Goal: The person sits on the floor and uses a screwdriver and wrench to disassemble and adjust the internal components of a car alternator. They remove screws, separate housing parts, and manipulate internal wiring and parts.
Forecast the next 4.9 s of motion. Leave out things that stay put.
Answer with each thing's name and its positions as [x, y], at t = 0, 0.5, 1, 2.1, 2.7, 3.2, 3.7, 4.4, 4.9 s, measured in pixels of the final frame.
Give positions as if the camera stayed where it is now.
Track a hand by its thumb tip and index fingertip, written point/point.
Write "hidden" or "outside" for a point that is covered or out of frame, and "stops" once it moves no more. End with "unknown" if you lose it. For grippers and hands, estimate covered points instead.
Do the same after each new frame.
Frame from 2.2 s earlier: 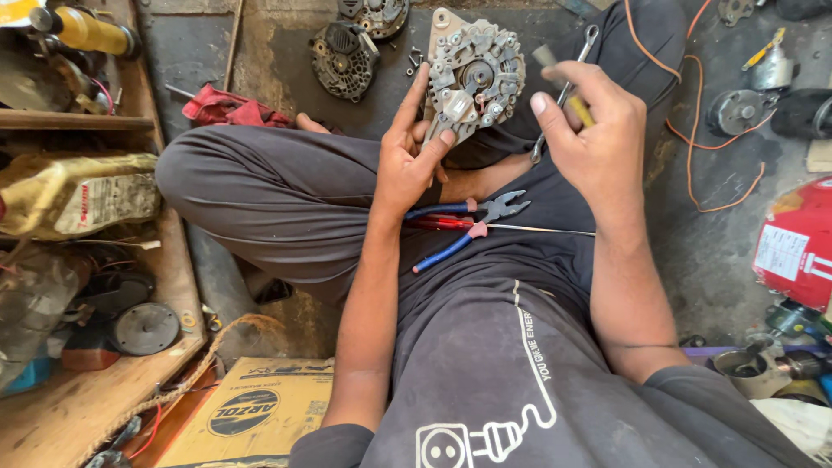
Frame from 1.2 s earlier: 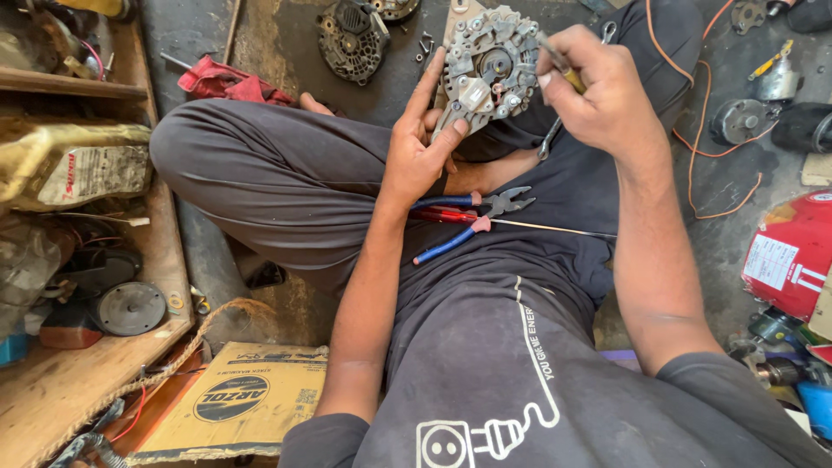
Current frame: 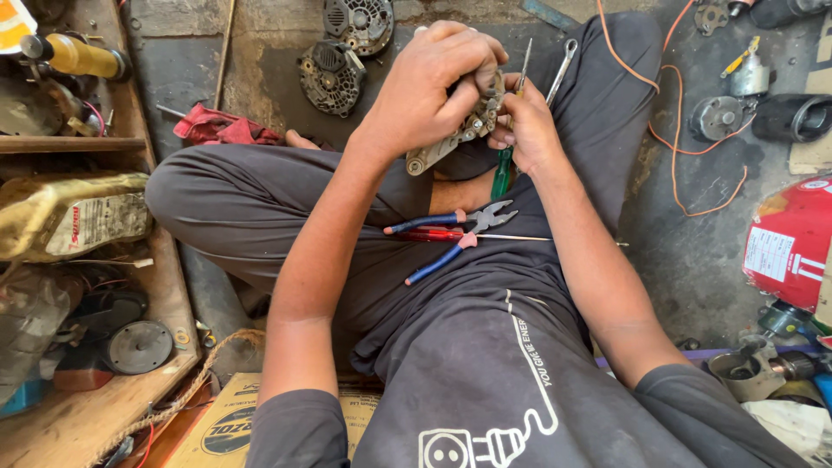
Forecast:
open silver alternator: [473, 114] [473, 123] [474, 118] [464, 121] [449, 102] [446, 95] [450, 92] stops
green and yellow screwdriver: [506, 156] [504, 157] [505, 154] [509, 156] [505, 147] [502, 142] [508, 124] [563, 100] [519, 110]
left hand: [473, 82]/[478, 78] [478, 92]/[495, 82] [478, 89]/[493, 78] [489, 96]/[508, 74] [430, 57]/[426, 45] [339, 59]/[321, 60] [464, 154]/[410, 44] [443, 155]/[429, 50] [443, 153]/[427, 47]
right hand: [499, 94]/[497, 88] [496, 92]/[494, 85] [494, 90]/[492, 86] [495, 92]/[490, 81] [487, 95]/[487, 95] [486, 95]/[487, 93] [524, 73]/[497, 81] [564, 116]/[570, 87] [524, 113]/[517, 92]

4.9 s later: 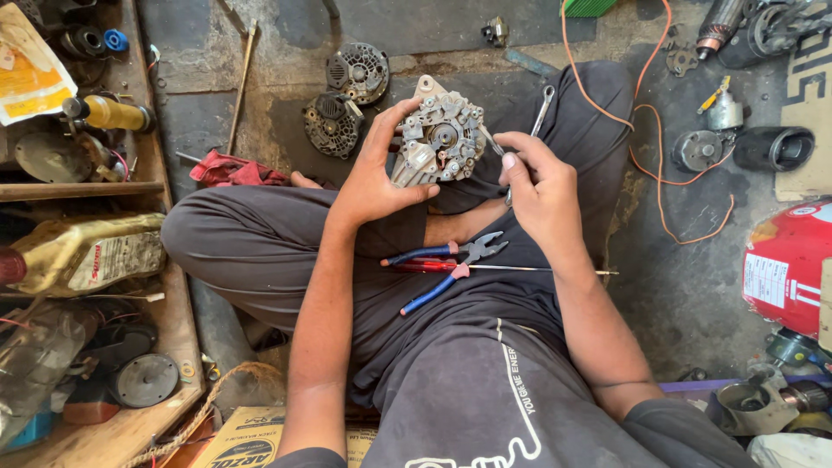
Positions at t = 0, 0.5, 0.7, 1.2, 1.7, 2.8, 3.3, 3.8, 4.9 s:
green and yellow screwdriver: [501, 153] [502, 197] [496, 201] [494, 205] [489, 221] [490, 207] [488, 200] stops
right hand: [505, 156]/[498, 137] [498, 159]/[491, 142] [487, 164]/[487, 144] [484, 164]/[486, 142] [480, 166]/[488, 143] [508, 201]/[473, 219] [490, 211]/[475, 223] stops

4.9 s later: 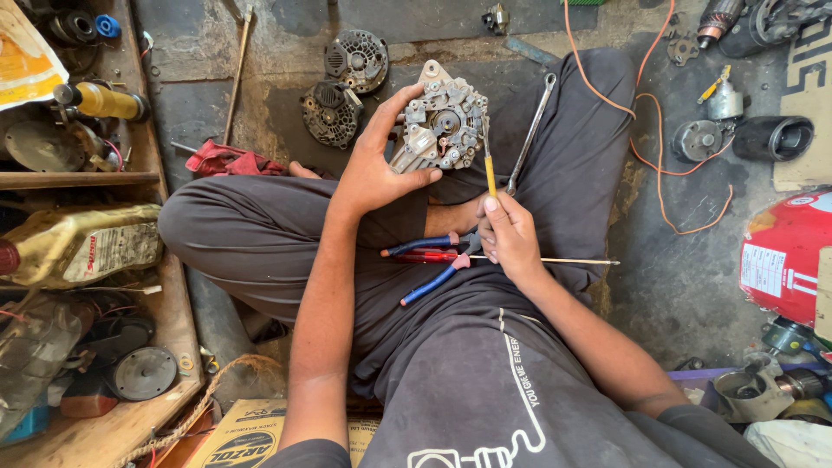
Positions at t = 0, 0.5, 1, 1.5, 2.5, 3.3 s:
green and yellow screwdriver: [491, 189] [544, 170] [544, 138] [558, 118] [560, 110] [551, 123]
right hand: [490, 201]/[482, 218] [547, 183]/[542, 192] [561, 149]/[553, 162] [573, 121]/[569, 143] [582, 117]/[581, 132] [571, 138]/[570, 130]

